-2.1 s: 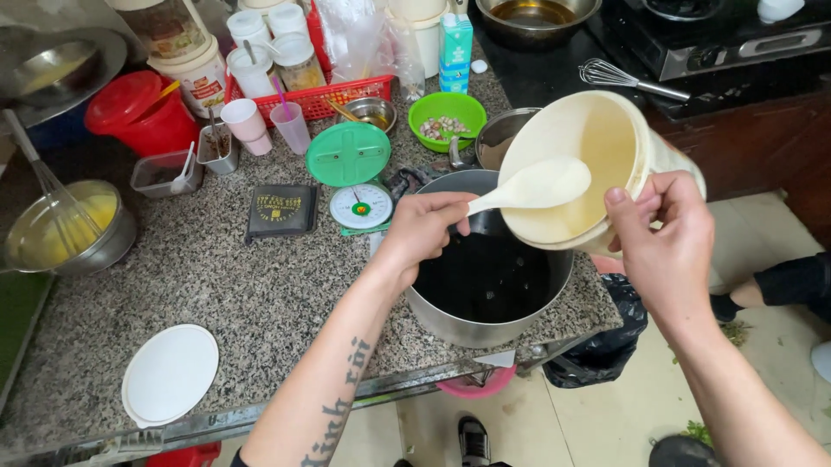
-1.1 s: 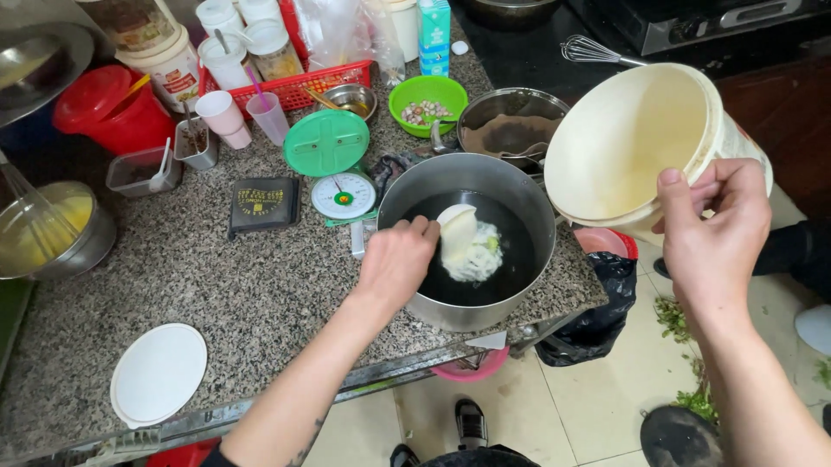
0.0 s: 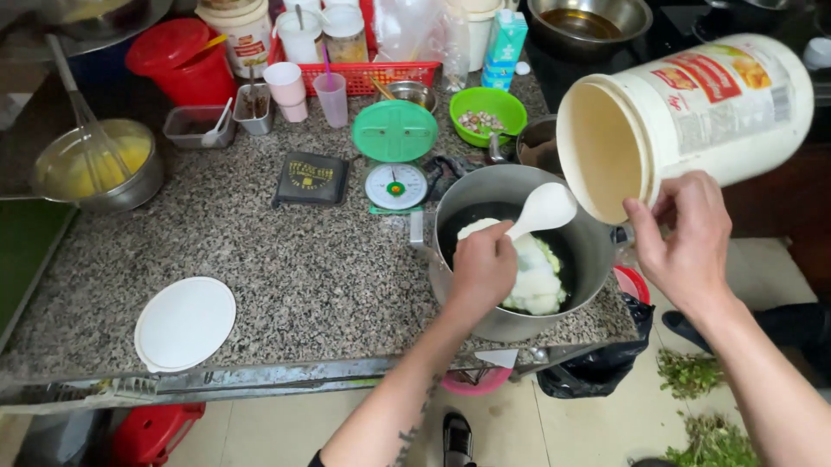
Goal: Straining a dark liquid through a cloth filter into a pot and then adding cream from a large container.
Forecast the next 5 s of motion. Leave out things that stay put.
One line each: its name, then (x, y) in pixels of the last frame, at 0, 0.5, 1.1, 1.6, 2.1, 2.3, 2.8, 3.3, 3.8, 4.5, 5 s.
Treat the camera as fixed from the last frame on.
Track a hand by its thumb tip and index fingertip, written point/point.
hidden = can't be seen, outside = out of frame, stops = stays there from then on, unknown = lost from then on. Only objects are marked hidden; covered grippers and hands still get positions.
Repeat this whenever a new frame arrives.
large cream plastic mayonnaise tub: (684, 123) (663, 121) (652, 116) (651, 115) (643, 112) (643, 111) (648, 111) (667, 128) (652, 104) (416, 71) (400, 86)
white plastic serving spoon: (541, 211) (540, 212) (533, 211) (531, 212) (528, 211) (525, 211) (523, 211) (521, 207) (502, 220) (492, 228) (481, 229)
left hand: (503, 236)/(512, 223) (497, 235)/(508, 221) (492, 233)/(505, 220) (488, 234)/(501, 221) (486, 233)/(497, 221) (483, 234)/(494, 221) (483, 231)/(495, 220) (470, 232)/(486, 221) (454, 243)/(467, 232) (449, 254)/(458, 243) (440, 253)/(454, 242)
right hand: (633, 196)/(661, 211) (620, 201)/(650, 210) (600, 208)/(630, 216) (598, 208)/(627, 217) (592, 210)/(621, 216) (592, 209)/(621, 215) (594, 209)/(622, 217) (648, 180)/(672, 198) (709, 122)/(710, 138) (462, 42)/(471, 57) (440, 60)/(444, 73)

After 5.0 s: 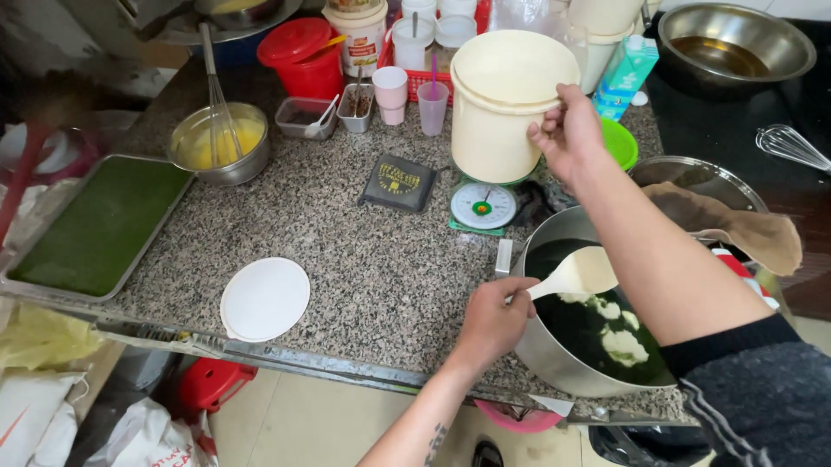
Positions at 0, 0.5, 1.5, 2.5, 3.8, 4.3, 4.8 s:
large cream plastic mayonnaise tub: (509, 108) (509, 111) (549, 80) outside outside (821, 205) (809, 196)
white plastic serving spoon: (574, 275) (584, 281) (591, 284) (594, 289) (619, 278) (636, 276) (634, 276)
left hand: (523, 292)/(538, 282) (528, 297)/(544, 287) (530, 301)/(549, 295) (539, 295)/(553, 285) (562, 291)/(573, 275) (576, 286)/(590, 275) (575, 287)/(588, 276)
right hand: (558, 86)/(560, 101) (580, 75)/(564, 112) (599, 101)/(602, 104) outside outside (744, 308)/(788, 319) (720, 316)/(759, 315)

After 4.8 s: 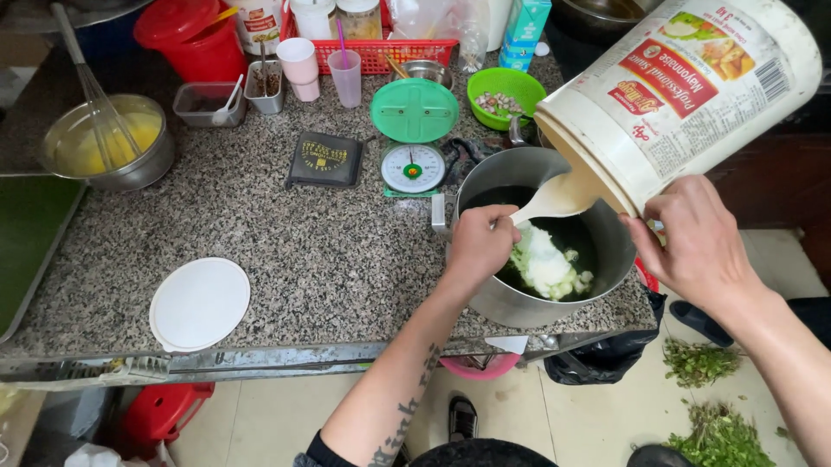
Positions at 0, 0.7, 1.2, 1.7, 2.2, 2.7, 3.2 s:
large cream plastic mayonnaise tub: (679, 99) (670, 98) (663, 93) (668, 79) (477, 42) (422, 60) (422, 61)
white plastic serving spoon: (554, 198) (546, 200) (538, 200) (527, 195) (511, 204) (501, 206) (509, 210)
left hand: (507, 219)/(517, 208) (497, 220)/(509, 207) (491, 221)/(503, 207) (475, 219)/(493, 211) (462, 229)/(475, 220) (454, 231)/(468, 220) (458, 236)/(474, 223)
right hand: (627, 219)/(656, 210) (619, 224)/(640, 216) (620, 222)/(639, 209) (681, 133)/(715, 139) (529, 26)/(533, 41) (462, 36)/(461, 58) (494, 36)/(478, 61)

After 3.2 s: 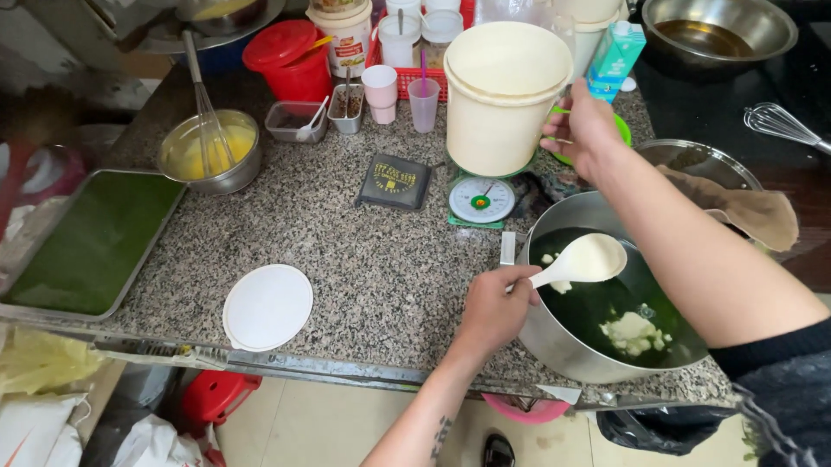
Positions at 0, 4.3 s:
large cream plastic mayonnaise tub: (503, 100) outside
white plastic serving spoon: (582, 262) (654, 251)
left hand: (523, 282)/(540, 269) (582, 259)/(600, 243)
right hand: (582, 79)/(562, 104) outside

